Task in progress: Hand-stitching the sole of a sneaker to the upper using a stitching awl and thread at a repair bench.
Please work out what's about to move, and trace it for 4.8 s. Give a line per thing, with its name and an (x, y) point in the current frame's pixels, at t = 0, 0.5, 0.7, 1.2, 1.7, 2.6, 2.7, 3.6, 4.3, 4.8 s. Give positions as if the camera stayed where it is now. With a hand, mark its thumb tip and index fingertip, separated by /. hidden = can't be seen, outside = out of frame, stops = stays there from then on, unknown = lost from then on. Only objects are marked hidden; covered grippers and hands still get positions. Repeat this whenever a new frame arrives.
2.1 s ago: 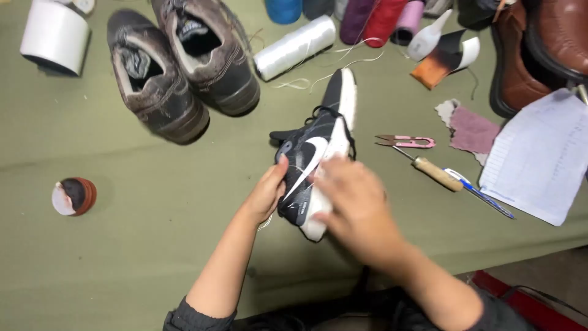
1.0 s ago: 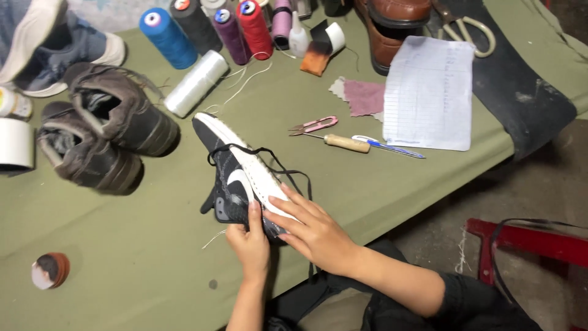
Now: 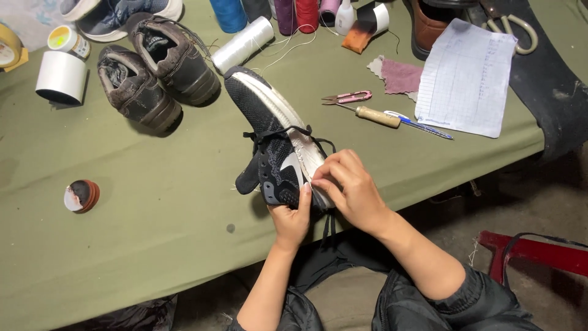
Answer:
black sneaker with white sole: (276, 143) (278, 143) (283, 144) (286, 143) (289, 141) (291, 128) (290, 126) (279, 135) (274, 133) (283, 146)
white stitching thread: (311, 181) (331, 180) (322, 184) (323, 180) (317, 177) (309, 173) (306, 174) (303, 183) (297, 181) (254, 189)
left hand: (304, 182)/(298, 173) (317, 178)/(305, 170) (326, 181)/(314, 174) (340, 189)/(328, 188) (341, 189)/(325, 181) (299, 164)/(288, 185) (296, 167)/(283, 191) (280, 184)/(267, 206) (276, 179)/(267, 197) (297, 164)/(304, 161)
right hand: (314, 179)/(317, 179) (339, 184)/(336, 181) (327, 184)/(324, 181) (326, 181)/(329, 179) (366, 193)/(371, 177) (316, 167)/(313, 174) (305, 174)/(312, 174) (307, 182)/(314, 193) (303, 184)/(312, 194) (308, 170)/(309, 176)

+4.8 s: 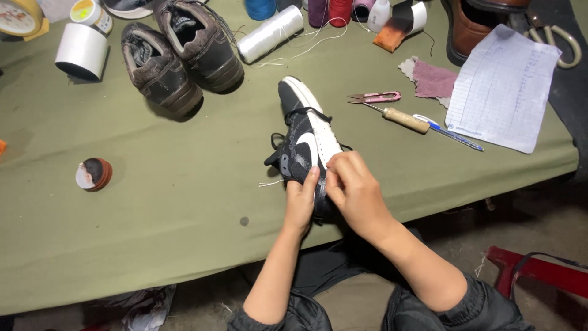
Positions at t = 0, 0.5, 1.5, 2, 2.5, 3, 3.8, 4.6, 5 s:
black sneaker with white sole: (306, 143) (309, 147) (308, 152) (308, 145) (308, 148) (325, 114) (309, 115) stops
wooden-handled stitching awl: (400, 118) (400, 118) (400, 118) (400, 118) (400, 118) (400, 118) (392, 120) (358, 157) (345, 144)
white stitching thread: (271, 184) (269, 185) (270, 184) (275, 214) (263, 204) (329, 157) (318, 149) stops
left hand: (317, 163)/(324, 160) (320, 182)/(313, 165) (313, 201)/(319, 197) (246, 239)/(251, 227) (334, 191)/(314, 179) (309, 157)/(307, 155) (300, 152)/(282, 162) (302, 155)/(285, 163) (306, 151)/(281, 157)
right hand: (331, 171)/(332, 177) (343, 160)/(346, 172) (338, 160)/(342, 176) (346, 161)/(345, 172) (346, 165)/(342, 176) (342, 150)/(337, 159) (396, 127)/(396, 118) (354, 159)/(352, 147) (348, 153)/(343, 143)

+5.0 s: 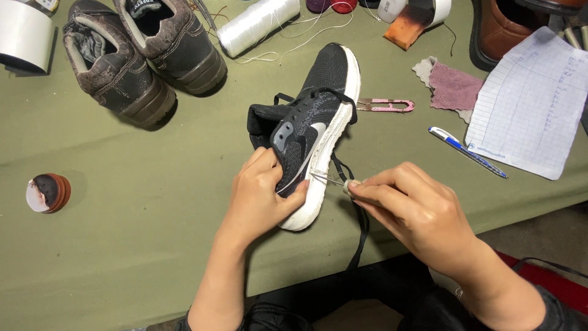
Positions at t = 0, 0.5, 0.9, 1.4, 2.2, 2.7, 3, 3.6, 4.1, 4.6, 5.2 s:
black sneaker with white sole: (309, 133) (309, 135) (315, 137) (317, 136) (346, 146) (345, 148) (347, 149) (366, 162) (365, 157) (359, 152) (364, 161)
wooden-handled stitching awl: (356, 188) (346, 188) (357, 186) (365, 191) (371, 224) (365, 221) (366, 223) (376, 249) (370, 244) (364, 239) (368, 242)
white stitching thread: (319, 174) (319, 174) hidden hidden (298, 190) (294, 187) (295, 190) (279, 212) (277, 210) (292, 191) (289, 205)
left hand: (305, 181)/(274, 189) (306, 181)/(274, 192) (314, 185)/(287, 193) (316, 188)/(294, 195) (323, 206)/(325, 193) (328, 200)/(330, 193) (328, 208)/(335, 195) (316, 248)/(334, 223) (315, 243)/(332, 223) (323, 210)/(326, 219) (323, 221)/(331, 232)
right hand: (360, 199)/(354, 188) (346, 193)/(346, 185) (361, 187)/(359, 183) (352, 192)/(355, 181) (370, 231)/(363, 214) (368, 233)/(362, 212) (366, 231)/(362, 215) (367, 252)/(363, 245) (365, 247)/(390, 269) (356, 243)/(361, 229) (360, 240)/(364, 228)

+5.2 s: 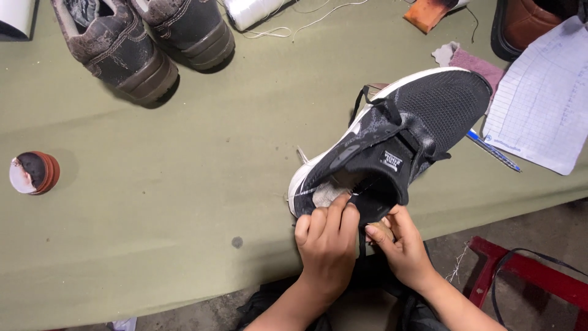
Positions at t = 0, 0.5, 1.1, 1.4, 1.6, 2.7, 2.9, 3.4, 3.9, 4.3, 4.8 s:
black sneaker with white sole: (390, 147) (392, 147) (413, 131) (340, 86) (347, 98) (357, 100) (357, 99) (358, 99) (355, 96) (347, 93) (354, 108)
wooden-handled stitching awl: (379, 231) (364, 209) (345, 181) (335, 168) hidden hidden hidden hidden hidden (334, 168) (335, 167)
white stitching thread: (308, 191) (307, 196) (285, 152) (275, 134) (276, 141) (276, 144) (276, 144) (275, 145) (275, 145) (331, 162) (332, 162)
left hand: (344, 209)/(350, 221) (348, 213)/(351, 209) (329, 176)/(334, 203) (312, 141)/(310, 152) (313, 153)/(314, 151) (308, 147)/(315, 153) (309, 146)/(316, 153) (308, 147)/(315, 153) (308, 146)/(315, 152) (307, 143)/(313, 146) (311, 155)/(313, 150)
right hand: (370, 228)/(375, 217) (386, 228)/(383, 220) (369, 224)/(369, 228) (331, 169)/(329, 164) (341, 178)/(337, 173) (344, 192)/(339, 184) (342, 192)/(341, 185) (343, 191)/(340, 187) (344, 193)/(342, 184) (340, 185)/(339, 172) (337, 184)/(334, 170)

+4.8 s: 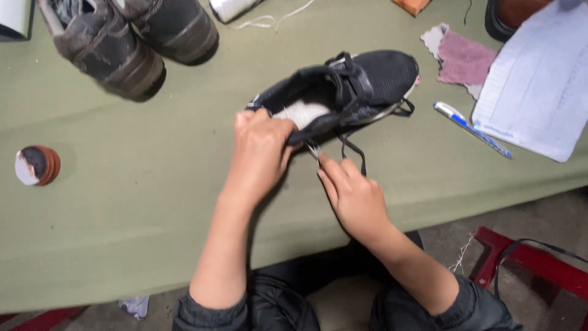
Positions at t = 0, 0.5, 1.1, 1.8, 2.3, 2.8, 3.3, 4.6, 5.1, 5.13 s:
black sneaker with white sole: (333, 97) (336, 101) (334, 100) (333, 102) (335, 103) (336, 104) (339, 106) (341, 95) (329, 71) (330, 73)
wooden-handled stitching awl: (317, 156) (319, 162) (318, 161) (322, 164) (322, 169) (320, 166) (321, 170) (324, 165) (323, 147) (324, 149)
white stitching thread: (313, 151) (312, 150) (309, 148) (310, 148) (310, 151) (311, 151) (311, 154) (313, 152) (313, 133) (314, 134)
left hand: (292, 145)/(293, 140) (292, 141)/(291, 132) (294, 142)/(291, 134) (295, 143)/(293, 135) (296, 144)/(293, 135) (294, 144)/(294, 132) (294, 146)/(295, 134) (293, 139)/(290, 130) (297, 133)/(294, 126) (298, 134)/(296, 128)
right hand: (319, 173)/(317, 159) (325, 173)/(316, 151) (323, 171)/(315, 151) (322, 173)/(315, 150) (325, 176)/(315, 153) (326, 176)/(317, 158) (328, 177)/(318, 159) (329, 172)/(318, 151) (331, 161)/(321, 143) (330, 162)/(321, 143)

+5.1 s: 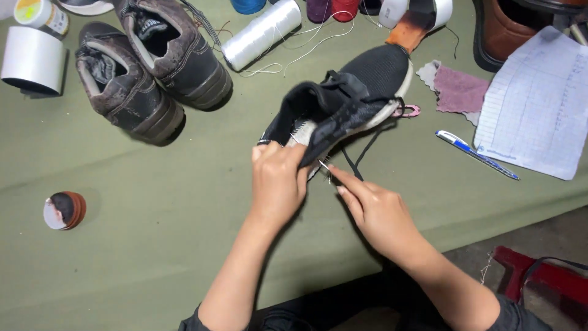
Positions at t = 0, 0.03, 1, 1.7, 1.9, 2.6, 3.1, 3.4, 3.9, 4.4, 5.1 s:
black sneaker with white sole: (335, 109) (336, 110) (339, 118) (344, 128) (349, 131) (346, 131) (345, 132) (343, 132) (351, 136) stops
wooden-handled stitching awl: (334, 177) (335, 179) (340, 194) hidden hidden hidden hidden hidden hidden hidden hidden
white stitching thread: (324, 165) (325, 167) (301, 161) (258, 189) (259, 192) (254, 188) (254, 194) (253, 192) (255, 188) (255, 188) (257, 193)
left hand: (308, 166)/(305, 160) (309, 167)/(308, 162) (304, 187)/(313, 184) (284, 195)/(293, 190) (294, 200)/(300, 209) (278, 184)/(287, 205) (277, 194)/(289, 195) (275, 194)/(289, 194) (284, 195)/(294, 193) (276, 196)/(287, 208) (273, 206)/(288, 202)
right hand: (343, 191)/(332, 174) (342, 192)/(331, 174) (343, 201)/(342, 186) (366, 215)/(365, 217) (359, 213)/(370, 220) (359, 208)/(360, 218) (364, 207)/(366, 218) (361, 206)/(365, 217) (356, 203)/(363, 214) (354, 201)/(363, 213) (361, 206)/(375, 218)

